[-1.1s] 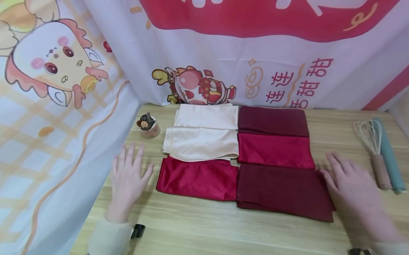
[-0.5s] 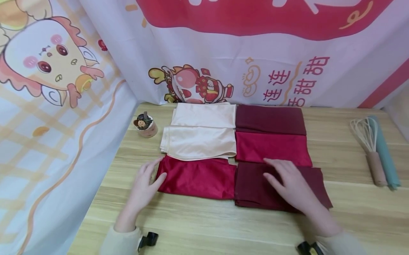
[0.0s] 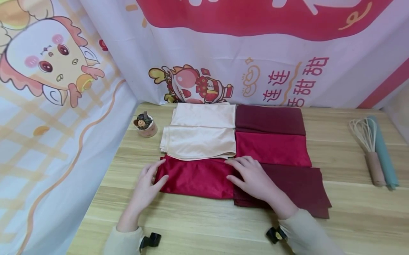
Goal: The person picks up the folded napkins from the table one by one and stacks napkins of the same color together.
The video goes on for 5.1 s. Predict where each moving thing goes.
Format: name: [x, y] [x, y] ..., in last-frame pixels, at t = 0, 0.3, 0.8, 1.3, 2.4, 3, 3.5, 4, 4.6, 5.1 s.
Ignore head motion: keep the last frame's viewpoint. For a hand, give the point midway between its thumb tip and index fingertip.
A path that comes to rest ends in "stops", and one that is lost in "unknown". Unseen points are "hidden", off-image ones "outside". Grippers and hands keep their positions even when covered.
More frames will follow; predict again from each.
bright red satin napkin: [197, 177] [197, 177] [196, 177] [192, 180] [244, 152] [276, 146] stops
left hand: [164, 168] [165, 169] [165, 172] [161, 174] [205, 143] [239, 139] [238, 139] [234, 152] [236, 175] [240, 177]
right hand: [223, 169] [220, 170] [217, 171] [214, 173] [271, 140] [298, 133] [298, 137] [305, 147] [311, 174] [308, 178]

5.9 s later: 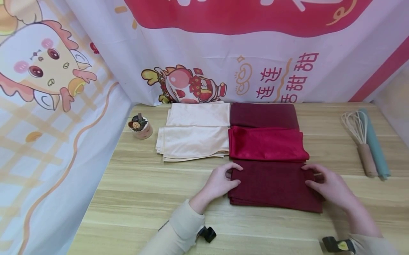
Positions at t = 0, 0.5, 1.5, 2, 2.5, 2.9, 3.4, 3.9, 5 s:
dark maroon napkin: [275, 186] [274, 186] [270, 124] [268, 106] [266, 113] stops
left hand: [237, 176] [238, 175] [230, 113] [236, 98] [232, 106] [222, 113] [183, 128] [159, 136] [162, 141]
right hand: [300, 175] [302, 173] [305, 111] [297, 96] [292, 104] [272, 113] [226, 131] [216, 128] [211, 137]

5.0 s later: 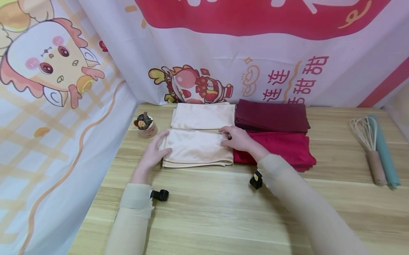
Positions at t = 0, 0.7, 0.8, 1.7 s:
cream satin napkin: [197, 148] [194, 149] [193, 148] [203, 112]
left hand: [167, 140] [168, 144] [168, 143] [176, 109]
right hand: [216, 138] [215, 140] [215, 139] [221, 104]

